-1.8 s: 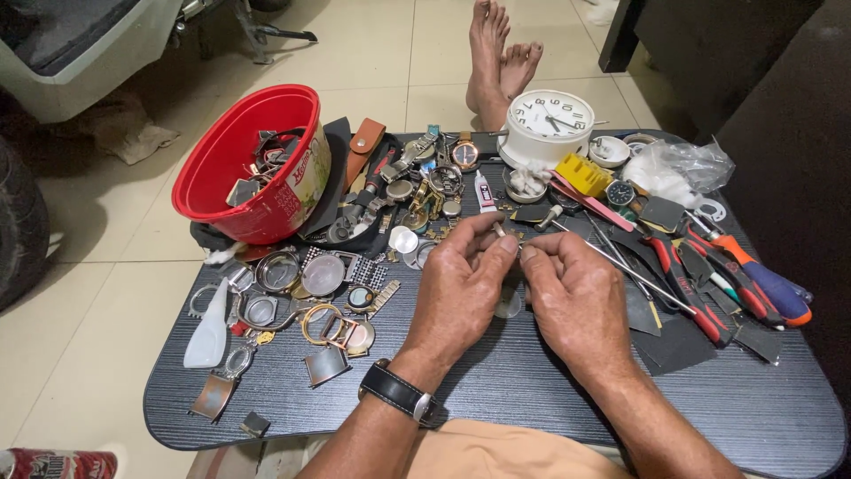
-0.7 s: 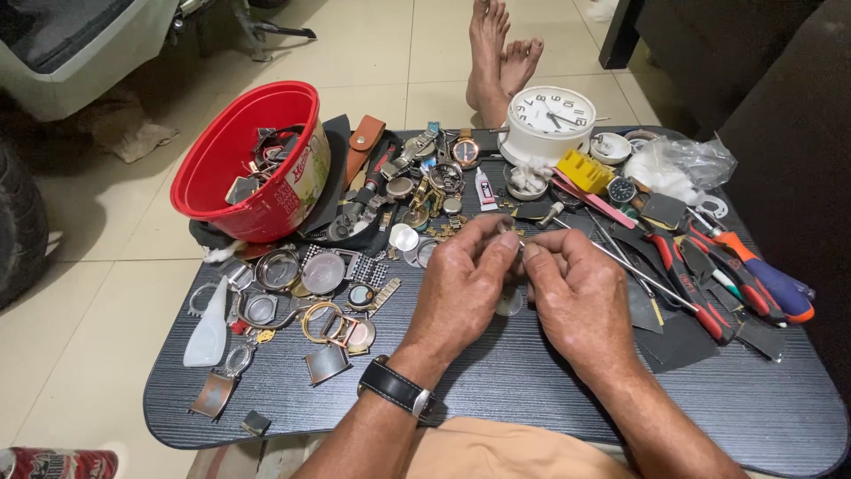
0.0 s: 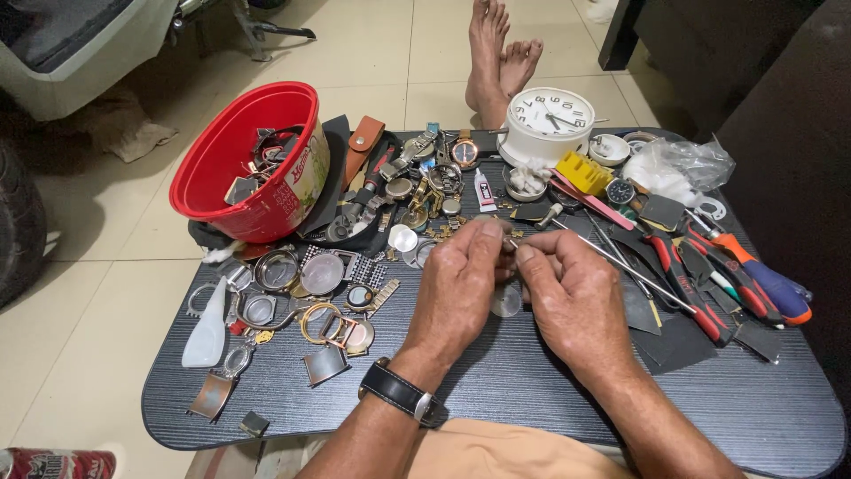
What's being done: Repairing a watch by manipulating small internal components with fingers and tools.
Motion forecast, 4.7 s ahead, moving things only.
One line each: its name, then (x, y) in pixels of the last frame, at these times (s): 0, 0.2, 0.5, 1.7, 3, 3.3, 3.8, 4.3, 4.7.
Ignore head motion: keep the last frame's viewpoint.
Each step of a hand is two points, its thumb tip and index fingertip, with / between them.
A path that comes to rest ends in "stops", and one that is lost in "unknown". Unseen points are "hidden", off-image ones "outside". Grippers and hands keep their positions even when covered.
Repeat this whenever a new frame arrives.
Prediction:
left hand: (488, 224)/(508, 226) (484, 225)/(494, 211) (519, 239)/(503, 210) (498, 228)/(508, 227) (487, 221)/(503, 227) (489, 220)/(509, 230) (497, 226)/(500, 223) (484, 221)/(503, 233) (492, 228)/(497, 222)

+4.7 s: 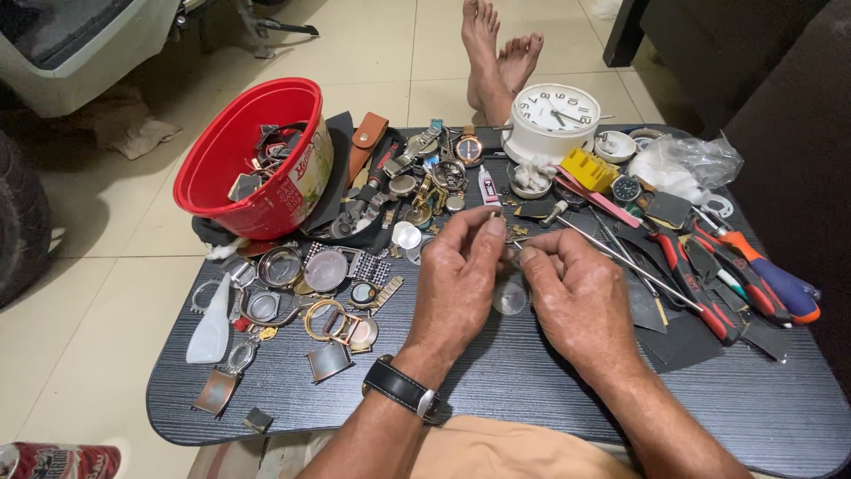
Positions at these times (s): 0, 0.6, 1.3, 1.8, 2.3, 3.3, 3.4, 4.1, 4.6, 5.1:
small round rose-gold watch case: (500, 226) (507, 228) (511, 234) (515, 236) (510, 235) stops
left hand: (497, 224)/(502, 218) (511, 230)/(502, 216) (499, 215)/(512, 233) (499, 224)/(509, 228) (496, 224)/(504, 221) (529, 246)/(504, 214) stops

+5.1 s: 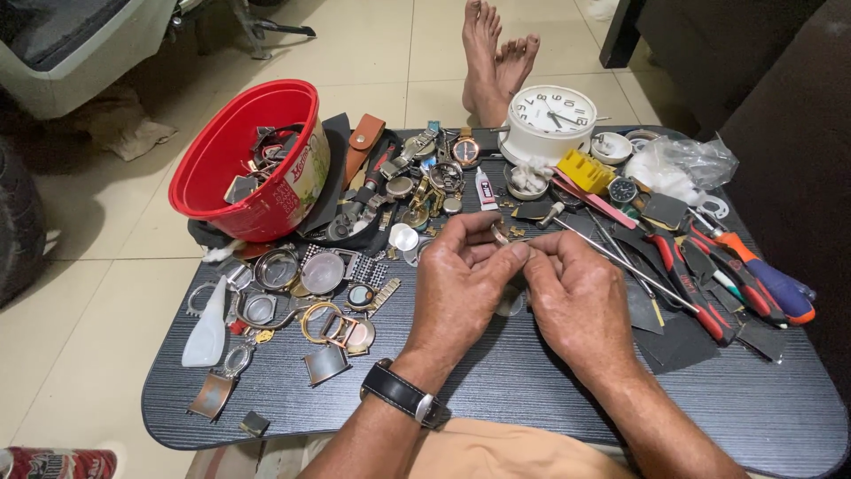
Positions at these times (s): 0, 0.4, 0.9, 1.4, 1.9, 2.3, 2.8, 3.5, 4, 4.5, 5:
thin metal pick tool: hidden hidden (516, 248) (516, 247) (520, 243) hidden hidden hidden (517, 246) (527, 263) (534, 260)
left hand: (525, 249)/(498, 218) (519, 243)/(498, 215) (503, 229)/(498, 221) (500, 224)/(500, 224) (501, 224)/(497, 225) (513, 237)/(492, 214) (515, 242)/(494, 217) (513, 229)/(505, 232) (499, 237)/(489, 216) (475, 228)/(488, 204) (474, 232)/(493, 209)

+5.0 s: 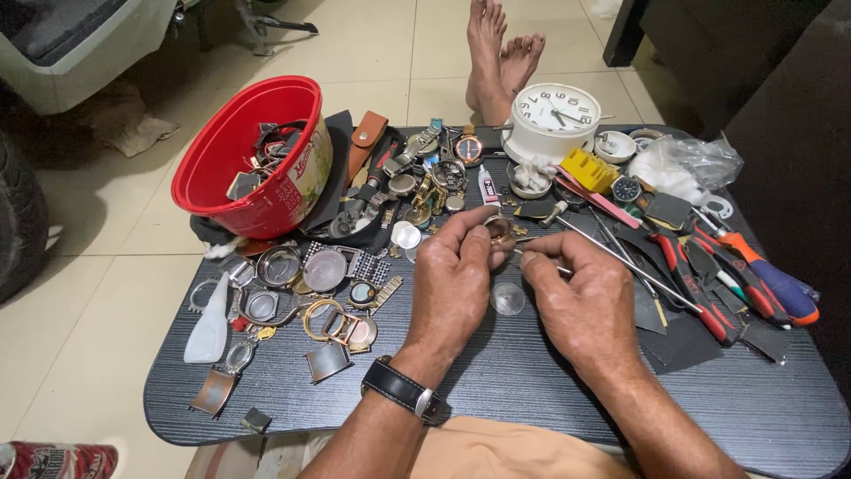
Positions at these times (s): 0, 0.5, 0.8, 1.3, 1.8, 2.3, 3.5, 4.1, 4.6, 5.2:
small round rose-gold watch case: (497, 230) (504, 234) (506, 233) (508, 235) (511, 234) (516, 232) (511, 235) (501, 225) (502, 225) (508, 226)
thin metal pick tool: (537, 259) (541, 259) (543, 258) (538, 260) (520, 249) hidden hidden hidden hidden hidden
left hand: (478, 231)/(496, 208) (486, 233)/(502, 211) (489, 234)/(506, 213) (491, 236)/(507, 215) (490, 235)/(506, 218) (515, 247)/(509, 219) (533, 249)/(509, 223) (516, 227)/(499, 220) (516, 234)/(499, 220) (523, 237)/(508, 225)
right hand: (532, 263)/(527, 251) (535, 262)/(530, 253) (539, 263)/(531, 251) (531, 265)/(524, 253) (515, 257)/(510, 249) (538, 244)/(530, 244) (535, 244)/(527, 245) stops

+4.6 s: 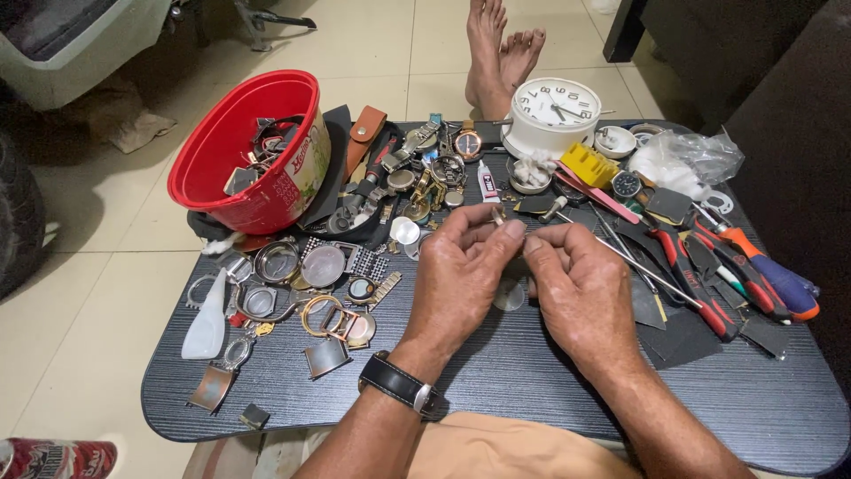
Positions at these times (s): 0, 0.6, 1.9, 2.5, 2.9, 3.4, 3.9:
small round rose-gold watch case: (500, 220) (506, 220) (503, 223) (507, 229) (488, 222) (516, 234) (521, 235)
left hand: (514, 228)/(497, 214) (521, 231)/(505, 220) (519, 238)/(499, 204) (494, 227)/(500, 213) (474, 218)/(483, 204) (503, 223)/(512, 222) (503, 237)/(514, 233)

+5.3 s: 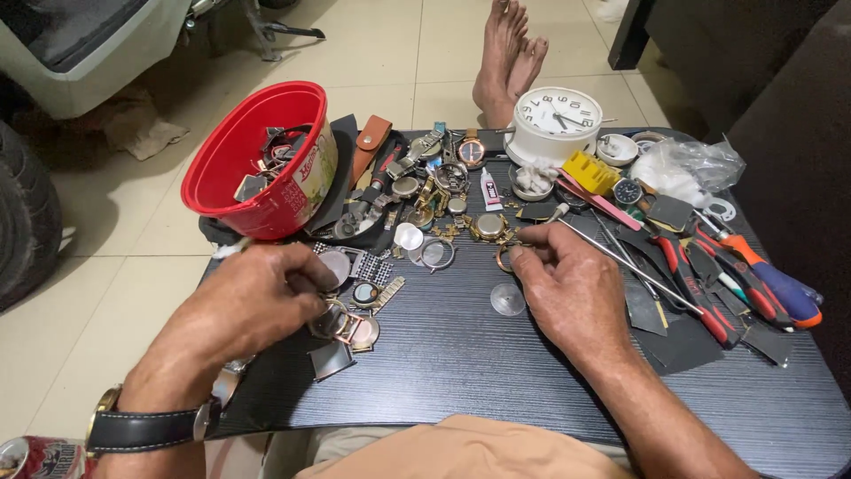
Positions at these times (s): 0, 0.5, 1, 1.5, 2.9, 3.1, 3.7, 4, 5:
small round rose-gold watch case: (509, 258) (509, 260) (510, 258) (509, 259) (501, 263) (523, 267) (536, 265) (546, 269) hidden
rectangular rose-gold watch frame: (347, 327) (347, 327) (349, 325) (345, 319) (338, 307) stops
small dark sandpaper piece with yellow edge: hidden hidden hidden hidden hidden hidden (596, 275) (576, 245) (543, 264)
left hand: (316, 311)/(328, 291) (324, 304)/(333, 291) (339, 339)/(342, 314) (334, 324)/(332, 321) (484, 249)/(494, 267) (528, 284)/(521, 299) (543, 286)/(535, 294) (544, 284)/(541, 298) (539, 300)/(540, 297)
right hand: (519, 259)/(520, 243) (518, 260)/(518, 244) (518, 260)/(519, 241) (519, 262)/(518, 243) (528, 264)/(530, 229) (590, 240)/(588, 233) (608, 292)/(624, 275) (597, 252)/(605, 240) (554, 270)/(551, 251)

